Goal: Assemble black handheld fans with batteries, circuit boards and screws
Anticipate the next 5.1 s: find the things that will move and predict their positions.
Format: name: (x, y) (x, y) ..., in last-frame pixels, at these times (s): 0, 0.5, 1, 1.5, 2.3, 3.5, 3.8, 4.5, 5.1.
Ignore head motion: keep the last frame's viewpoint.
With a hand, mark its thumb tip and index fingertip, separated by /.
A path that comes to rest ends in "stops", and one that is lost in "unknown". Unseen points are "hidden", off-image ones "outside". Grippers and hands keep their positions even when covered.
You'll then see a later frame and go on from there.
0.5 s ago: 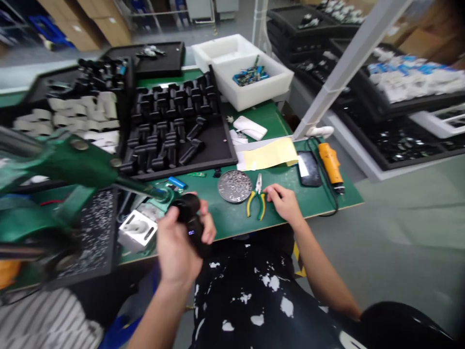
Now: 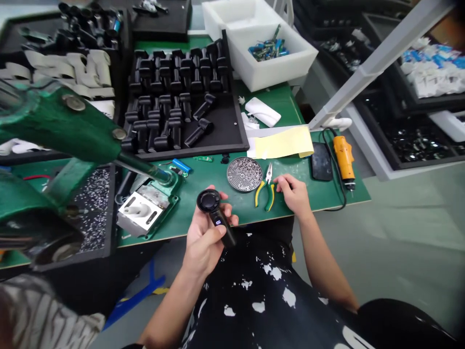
black handheld fan: (216, 215) (243, 205) (291, 218) (286, 219) (304, 215) (311, 206) (302, 198) (272, 203) (268, 205)
left hand: (228, 223)/(215, 191) (256, 218)/(244, 189) (304, 232)/(301, 202) (300, 233)/(293, 199) (231, 200)/(230, 190) (234, 201)/(235, 195) (236, 201)/(237, 198) (282, 218)/(289, 212) (278, 219)/(283, 215)
right hand: (281, 179)/(275, 183) (239, 239)/(246, 239) (277, 244)/(283, 248) (289, 244)/(284, 251) (308, 229)/(308, 217) (309, 218)/(305, 215) (300, 210)/(289, 219) (276, 223)/(272, 237) (271, 225)/(269, 238)

